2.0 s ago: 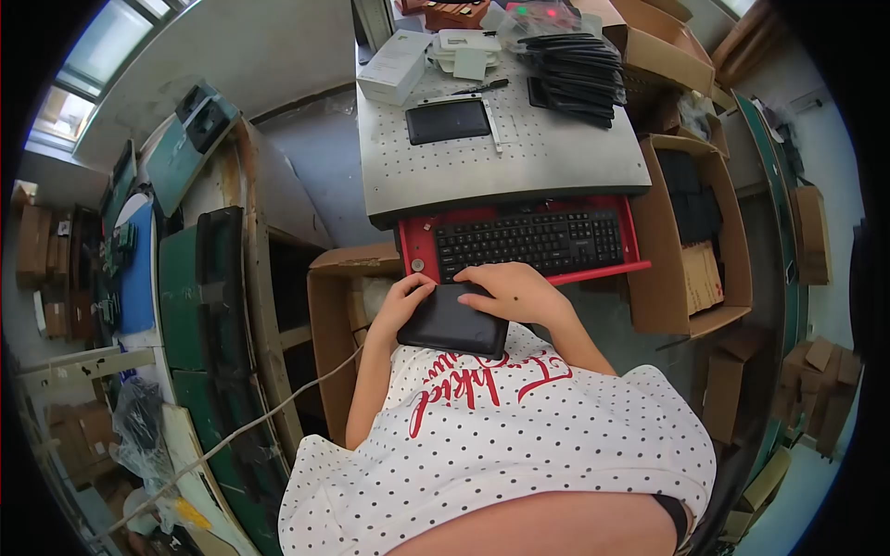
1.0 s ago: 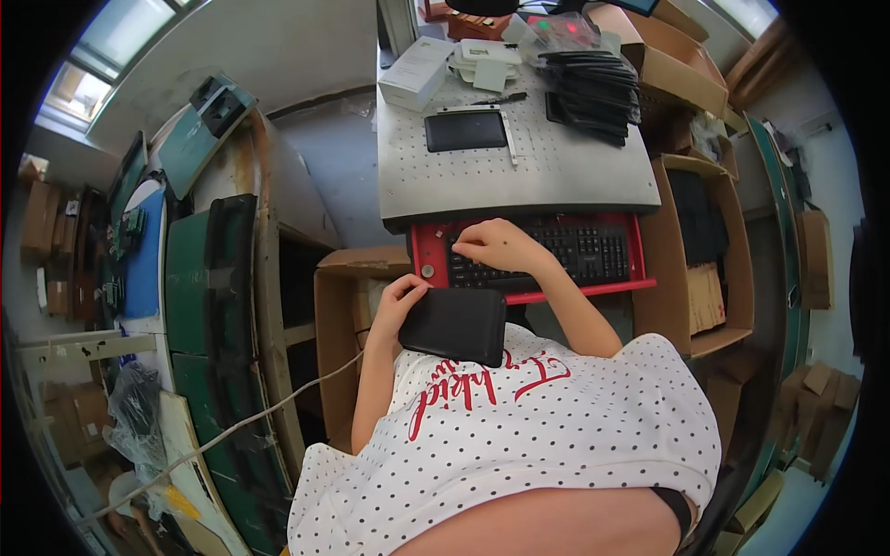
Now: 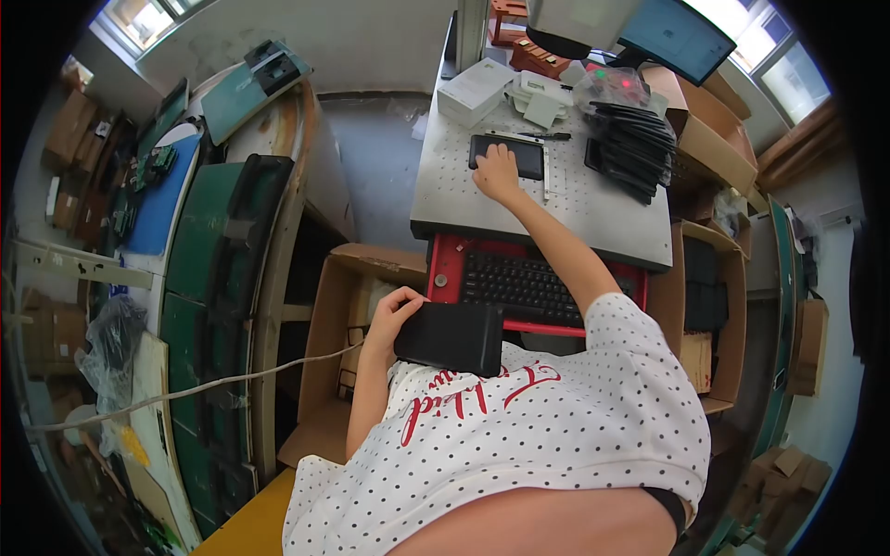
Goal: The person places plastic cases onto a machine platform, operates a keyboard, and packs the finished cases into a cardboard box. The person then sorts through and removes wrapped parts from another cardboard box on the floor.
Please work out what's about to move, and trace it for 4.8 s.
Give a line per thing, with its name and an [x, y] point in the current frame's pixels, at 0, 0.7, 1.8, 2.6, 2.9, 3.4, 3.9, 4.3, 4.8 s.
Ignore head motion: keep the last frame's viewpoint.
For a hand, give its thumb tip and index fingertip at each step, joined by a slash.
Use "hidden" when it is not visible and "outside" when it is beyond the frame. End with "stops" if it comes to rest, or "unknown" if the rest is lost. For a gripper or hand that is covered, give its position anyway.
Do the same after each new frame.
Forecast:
black plastic case: [509, 156] [491, 195] hidden hidden hidden hidden hidden hidden hidden
black plastic case: [449, 336] [487, 344] [521, 334] [499, 175] [492, 181] [507, 160] stops
black plastic case: hidden hidden hidden [515, 304] [506, 307] [513, 307] [508, 311] [488, 311] [435, 325]
black plastic case: hidden hidden hidden [517, 351] [512, 355] [519, 355] [514, 357] [492, 363] [430, 383]
left hand: [421, 302]/[424, 304] [464, 312]/[466, 316] [500, 298]/[502, 302] [482, 306]/[486, 298] [473, 307]/[475, 301] [479, 305]/[480, 299] [473, 309]/[475, 303] [450, 309]/[455, 303] [402, 319]/[405, 315]
right hand: [476, 174]/[480, 166] [508, 201]/[508, 194] [551, 313]/[543, 294] [520, 160]/[520, 156] [506, 167]/[501, 160] [493, 197]/[491, 170] [496, 177]/[495, 162] [526, 257]/[525, 255] [518, 298]/[518, 286]

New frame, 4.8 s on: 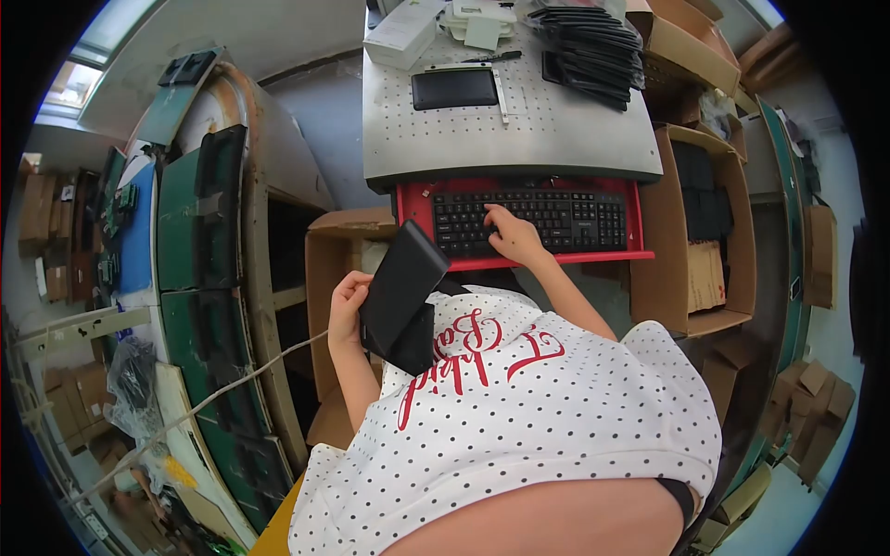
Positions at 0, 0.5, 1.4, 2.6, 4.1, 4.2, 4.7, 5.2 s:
black plastic case: [403, 285] [399, 292] [456, 254] [471, 309] [466, 296] stops
black plastic case: [410, 346] [405, 350] [452, 300] hidden hidden hidden hidden hidden
left hand: [366, 287]/[370, 281] [360, 292]/[366, 284] [420, 246]/[426, 244] [473, 267]/[460, 272] [457, 264]/[439, 269] stops
right hand: [495, 235]/[492, 222] [471, 230]/[470, 216] outside [471, 280]/[487, 283] [482, 276]/[498, 277] stops

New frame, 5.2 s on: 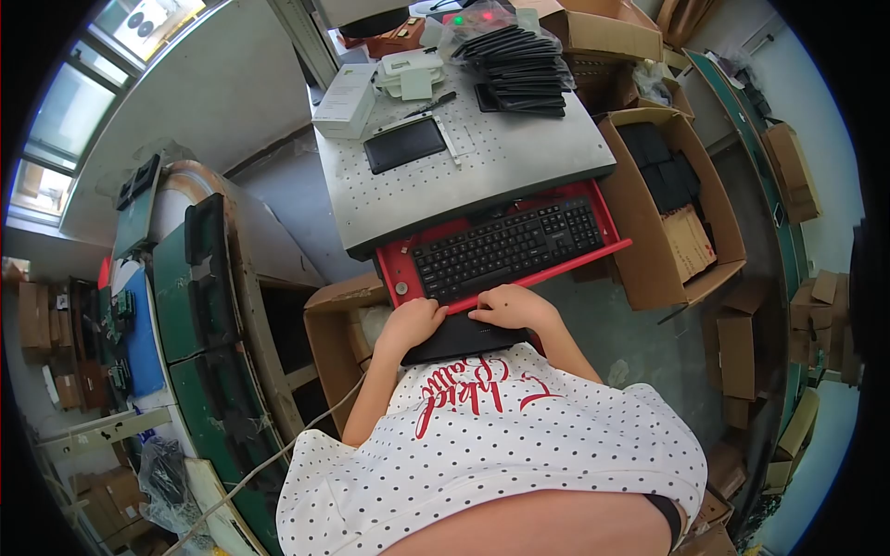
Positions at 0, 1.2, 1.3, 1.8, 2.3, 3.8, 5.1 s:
black plastic case: [405, 145] [411, 184] [420, 193] [499, 31] hidden hidden hidden
black plastic case: [463, 335] [450, 338] [459, 332] [486, 319] [490, 304] [401, 183] [405, 145]
black plastic case: hidden hidden hidden hidden hidden [433, 323] [409, 328]
left hand: [445, 308]/[432, 317] [420, 328]/[419, 336] [429, 321]/[428, 329] [459, 309]/[458, 321] [456, 287]/[456, 301] [418, 308]/[422, 320] [397, 317]/[404, 328]
right hand: [473, 316]/[486, 312] [415, 234]/[410, 213] [424, 227]/[417, 215] [478, 11]/[474, 8] [476, 143]/[465, 141] [397, 198]/[393, 202] [453, 251]/[445, 245]

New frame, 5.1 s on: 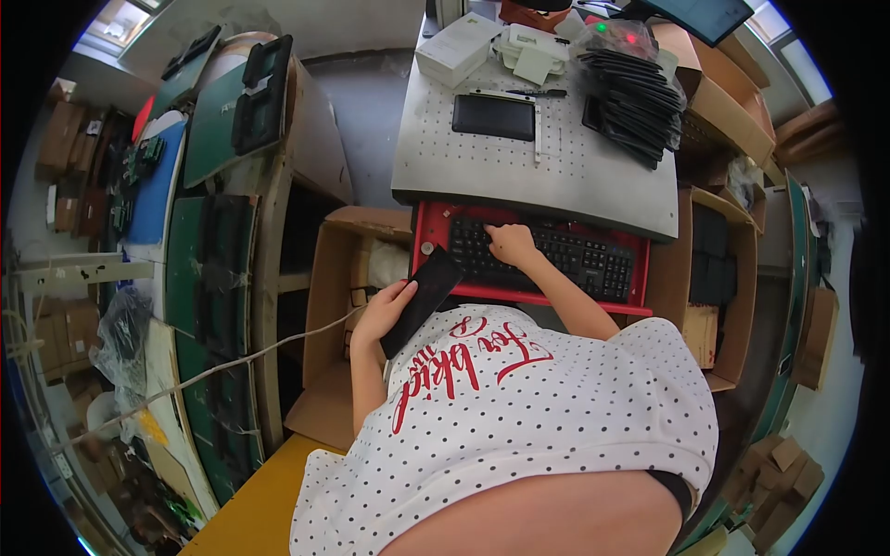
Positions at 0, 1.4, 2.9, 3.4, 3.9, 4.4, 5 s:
black plastic case: [420, 299] [461, 323] [467, 275] [491, 275] [490, 257] [498, 273] [486, 281]
left hand: [414, 284]/[415, 295] [472, 303]/[457, 301] [460, 257]/[444, 271] [463, 269]/[466, 253] [470, 276]/[481, 249] [468, 295]/[494, 278] [464, 286]/[480, 280]
right hand: [492, 241]/[488, 230] [496, 320]/[501, 321] [540, 272]/[517, 270] [509, 289]/[518, 273] [495, 295]/[511, 274] [504, 290]/[518, 278] [494, 298]/[504, 285]

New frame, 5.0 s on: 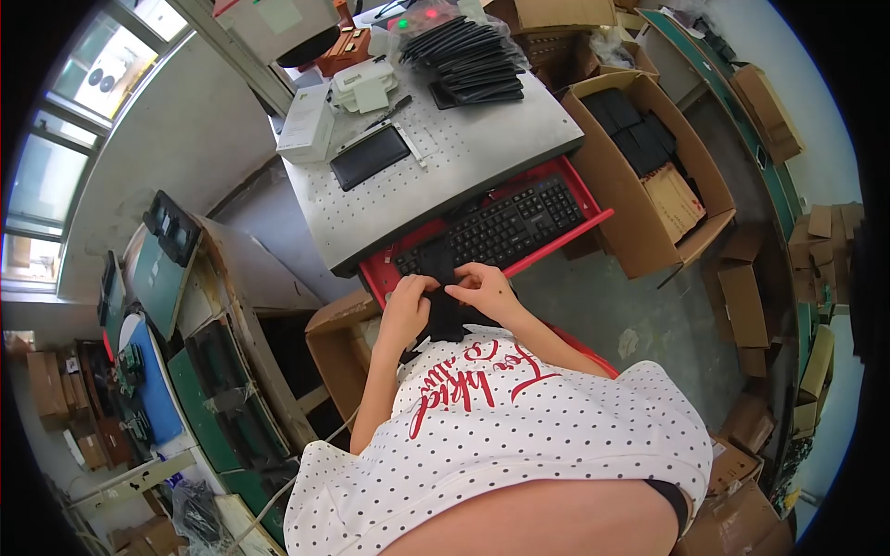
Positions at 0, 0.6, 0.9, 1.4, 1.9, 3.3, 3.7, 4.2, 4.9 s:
black plastic case: [370, 157] [362, 158] [371, 185] [435, 156] [501, 122] [501, 127] [501, 127] [506, 123] [498, 48]
black plastic case: [441, 281] [331, 322] [331, 335] [329, 211] [373, 162] stops
left hand: [422, 296]/[431, 282] [331, 331]/[311, 331] [319, 356]/[298, 363] [321, 229]/[287, 230] [362, 181]/[350, 186] [352, 307]/[357, 299] [366, 281]/[372, 274] [468, 165]/[462, 150] [456, 46]/[452, 45]
right hand: [451, 287]/[455, 273] [361, 195]/[362, 186] [380, 231]/[372, 205] [465, 164]/[460, 156] [507, 146]/[503, 138] [434, 252]/[423, 248] [476, 246]/[470, 242] [527, 122]/[540, 112] [520, 40]/[516, 38]

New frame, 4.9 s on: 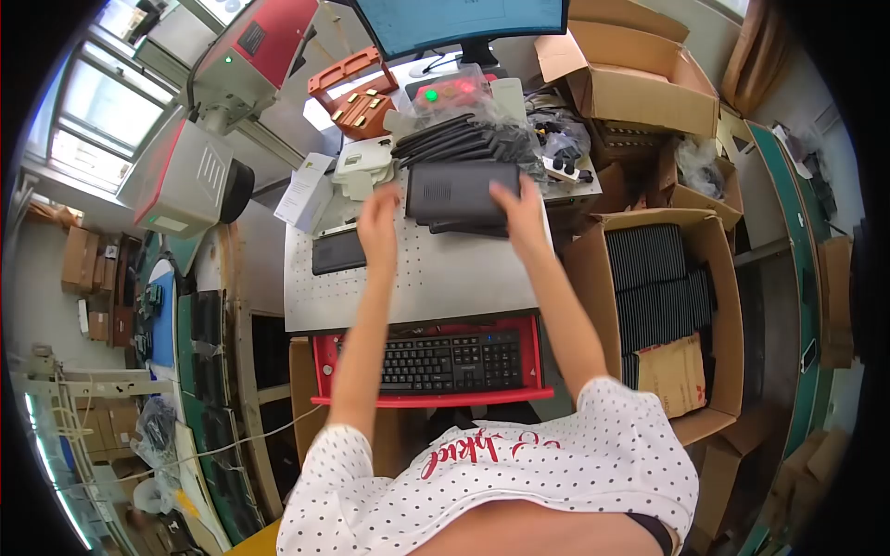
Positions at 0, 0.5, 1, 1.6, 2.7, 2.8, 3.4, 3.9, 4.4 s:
black plastic case: [463, 192] [436, 123] [441, 128] [442, 142] [480, 353] [477, 351] [638, 410] [689, 394] [667, 381]
stack of black plastic cases: [456, 150] [456, 150] [457, 171] [449, 178] [489, 343] [487, 342] [639, 399] [666, 395] [644, 382]
left hand: [388, 199]/[394, 189] [404, 123]/[401, 133] [407, 134]/[409, 144] [408, 146]/[413, 165] [441, 352]/[444, 345] [442, 351]/[448, 344] [620, 391]/[629, 369] [689, 373]/[678, 363] [673, 359]/[662, 349]
right hand: [492, 188]/[504, 172] [453, 114]/[465, 112] [453, 122]/[481, 119] [456, 139]/[484, 127] [515, 356]/[538, 340] [514, 357]/[537, 343] [642, 438]/[669, 436] [686, 413]/[685, 423] [671, 399]/[653, 405]

